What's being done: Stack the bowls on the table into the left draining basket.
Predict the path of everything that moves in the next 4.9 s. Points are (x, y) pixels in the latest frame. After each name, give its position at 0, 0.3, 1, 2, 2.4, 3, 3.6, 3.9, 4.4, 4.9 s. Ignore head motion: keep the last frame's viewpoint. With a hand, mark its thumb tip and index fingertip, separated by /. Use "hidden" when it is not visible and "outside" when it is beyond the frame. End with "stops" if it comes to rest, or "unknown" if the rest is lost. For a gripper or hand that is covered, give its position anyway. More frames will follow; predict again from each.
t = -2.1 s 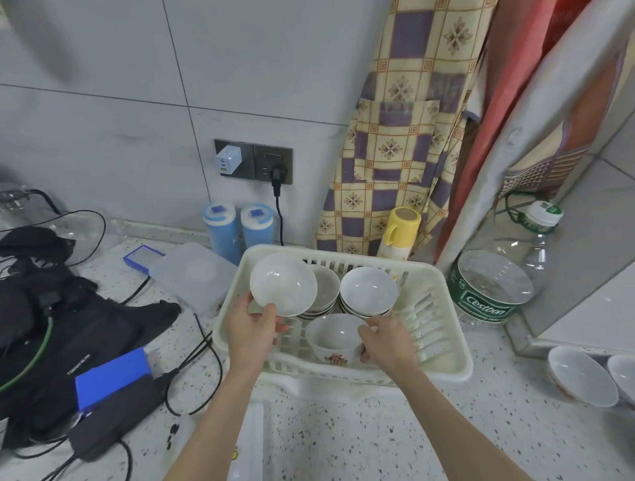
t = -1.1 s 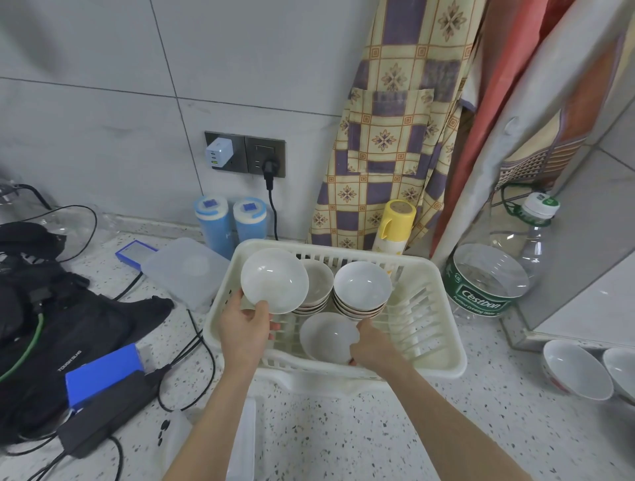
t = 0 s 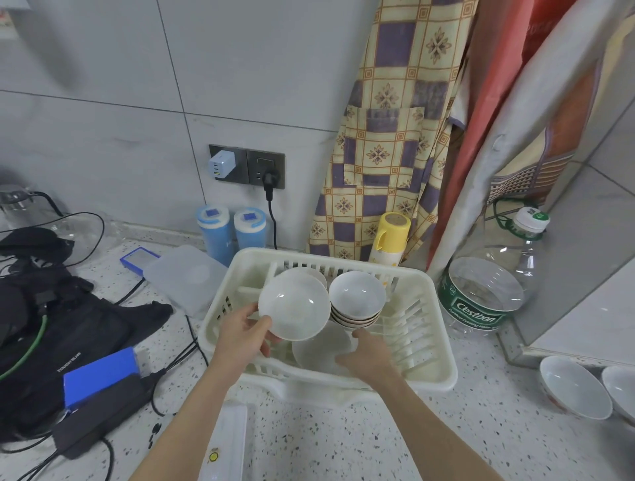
white ceramic bowl: (294, 305) (303, 315) (322, 332) (323, 345) (323, 345) (321, 346) (320, 344) (309, 339) stops
left hand: (265, 323)/(272, 303) (269, 326)/(282, 310) (299, 330)/(301, 316) (296, 341)/(292, 332) (298, 342)/(289, 342) (298, 346)/(293, 335) (293, 337)/(289, 339) (286, 310)/(286, 315) (481, 415)/(500, 422) (591, 475)/(605, 480)
right hand: (337, 355)/(348, 337) (339, 327)/(337, 346) (354, 342)/(354, 354) (356, 358)/(351, 363) (355, 353)/(355, 359) (357, 349)/(347, 355) (351, 343)/(352, 352) (371, 329)/(362, 319) (601, 473)/(587, 469) outside

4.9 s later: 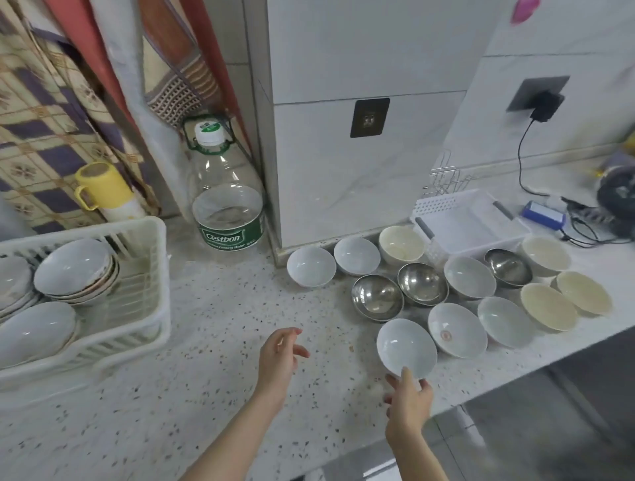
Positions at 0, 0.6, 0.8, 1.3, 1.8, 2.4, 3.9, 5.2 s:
white ceramic bowl: (407, 348) (378, 339) (372, 335) (355, 315) (264, 284) (80, 296) (84, 318) (83, 322)
white ceramic bowl: (312, 267) (311, 267) (311, 267) (292, 262) (102, 249) outside outside outside
left hand: (292, 332)/(302, 331) (305, 277)/(303, 287) (302, 284)/(301, 284) (272, 283)/(277, 276) (80, 288)/(91, 280) outside outside outside
right hand: (405, 372)/(413, 375) (388, 362)/(396, 352) (383, 357)/(391, 345) (362, 342)/(366, 329) (254, 321)/(256, 307) (52, 307)/(38, 314) (50, 322)/(44, 300) (40, 326)/(57, 296)

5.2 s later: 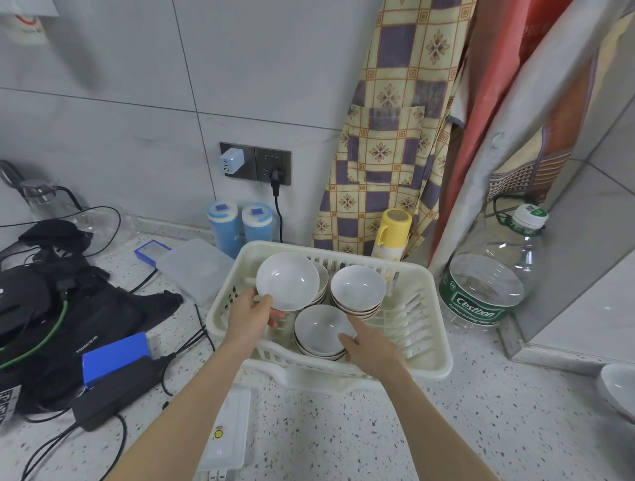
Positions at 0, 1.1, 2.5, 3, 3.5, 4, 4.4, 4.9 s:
white ceramic bowl: (288, 282) (325, 320) (323, 325) stops
left hand: (266, 299)/(271, 289) (299, 326)/(304, 305) (291, 320)/(291, 329) (291, 315)/(290, 329) (293, 297)/(286, 299) (466, 384)/(483, 391) outside (630, 455)/(628, 456)
right hand: (340, 331)/(346, 307) (350, 329)/(348, 310) (352, 326)/(348, 341) (348, 328)/(345, 343) (373, 317)/(361, 333) (585, 442)/(562, 433) outside outside

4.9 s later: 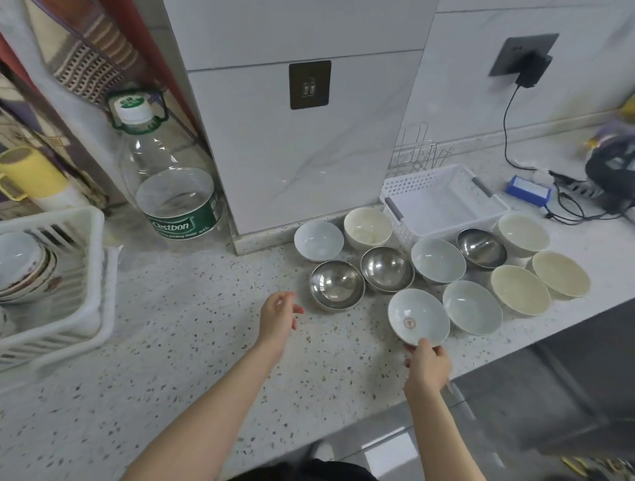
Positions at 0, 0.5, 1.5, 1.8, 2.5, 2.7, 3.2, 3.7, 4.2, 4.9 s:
white bowl with red emblem inside: (419, 317) (402, 299) (232, 281) (64, 283) (2, 307) outside (23, 317) (23, 317) (20, 317) outside
white ceramic bowl: (319, 240) (318, 242) (148, 239) outside outside outside outside outside outside outside
left hand: (291, 294)/(294, 295) (310, 251)/(308, 262) (119, 268)/(130, 268) outside outside outside outside outside outside outside
right hand: (423, 343)/(422, 337) (411, 332)/(406, 324) (262, 309)/(257, 315) (121, 293)/(106, 297) (47, 281)/(66, 291) (51, 289)/(57, 296) (58, 298)/(81, 295) (80, 308)/(84, 297) (77, 316)/(82, 300) (20, 266)/(17, 277)

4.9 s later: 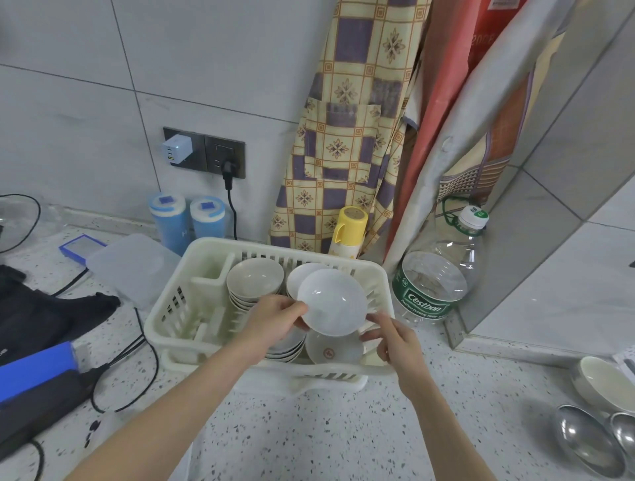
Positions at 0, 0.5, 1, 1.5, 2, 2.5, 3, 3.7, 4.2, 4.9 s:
white ceramic bowl: (331, 303) (352, 316) (344, 333) (336, 339) stops
left hand: (302, 307)/(310, 317) (329, 310)/(325, 327) (318, 309)/(318, 305) (314, 307)/(321, 310) (329, 313)/(332, 316) (445, 358)/(449, 370) outside outside outside outside
right hand: (378, 310)/(363, 315) (381, 332)/(371, 322) (378, 336)/(371, 339) (368, 341)/(363, 339) (371, 332)/(374, 327) (506, 398)/(497, 388) outside outside outside outside

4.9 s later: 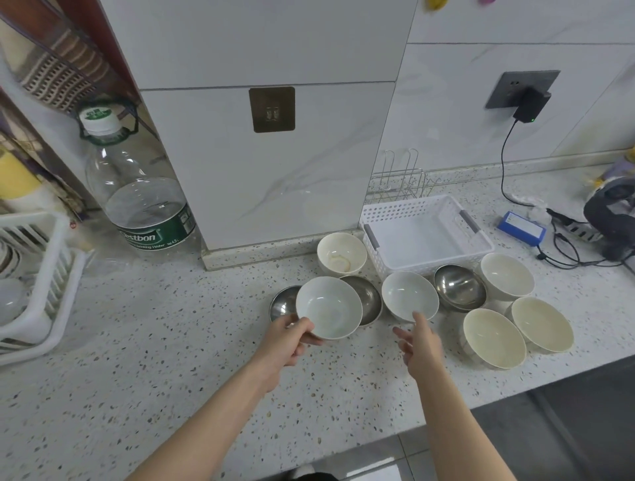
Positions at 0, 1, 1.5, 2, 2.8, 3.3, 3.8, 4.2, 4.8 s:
pale greenish-white bowl: (329, 307) (235, 287) (26, 278) outside outside outside outside outside outside
pale greenish-white bowl: (410, 296) (361, 286) (154, 285) outside outside outside outside (6, 309) outside
left hand: (311, 327)/(315, 319) (209, 314)/(214, 301) outside outside outside outside outside outside outside
right hand: (411, 314)/(410, 321) (361, 321)/(363, 321) (157, 317)/(157, 317) (3, 287)/outside outside/(4, 278) (3, 295)/(20, 299) (25, 299)/(24, 303) (31, 302)/(44, 300) (15, 294)/(38, 292)

